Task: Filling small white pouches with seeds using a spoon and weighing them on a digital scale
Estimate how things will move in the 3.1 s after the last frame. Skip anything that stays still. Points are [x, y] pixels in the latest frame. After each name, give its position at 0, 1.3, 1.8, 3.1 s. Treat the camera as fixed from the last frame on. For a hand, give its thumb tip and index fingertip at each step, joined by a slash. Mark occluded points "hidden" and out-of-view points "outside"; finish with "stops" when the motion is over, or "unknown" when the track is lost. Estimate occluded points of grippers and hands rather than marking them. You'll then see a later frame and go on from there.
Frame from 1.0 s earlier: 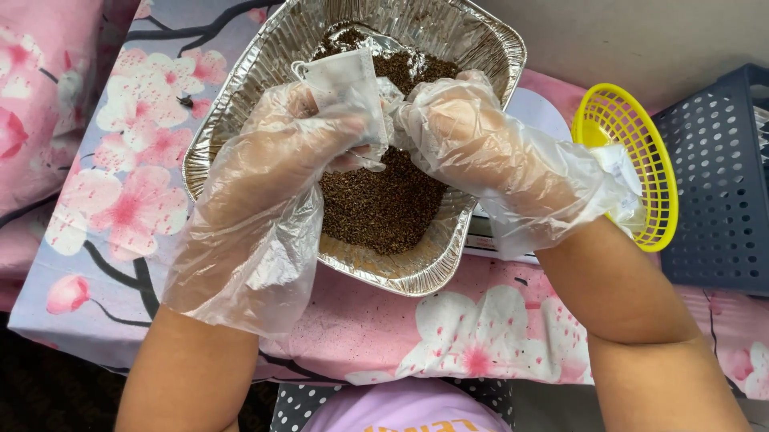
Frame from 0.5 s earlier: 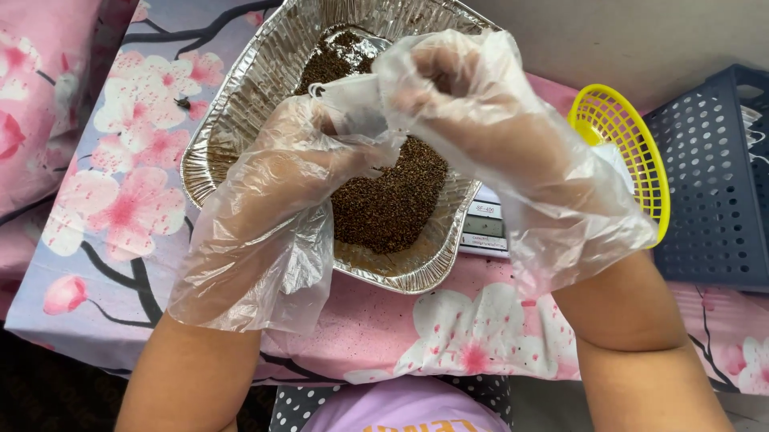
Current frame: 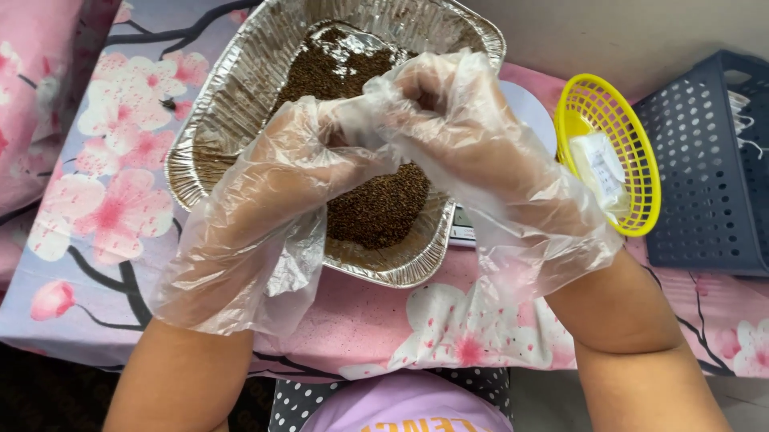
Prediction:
small white drawstring pouch: [358, 118] [621, 156] [745, 206] [563, 122]
left hand: [399, 157]/[378, 165] [389, 180]/[354, 93] [483, 175]/[452, 104] [588, 160]/[586, 152]
right hand: [375, 101]/[386, 117] [638, 146]/[624, 162] [765, 196]/[751, 194] [564, 113]/[569, 99]

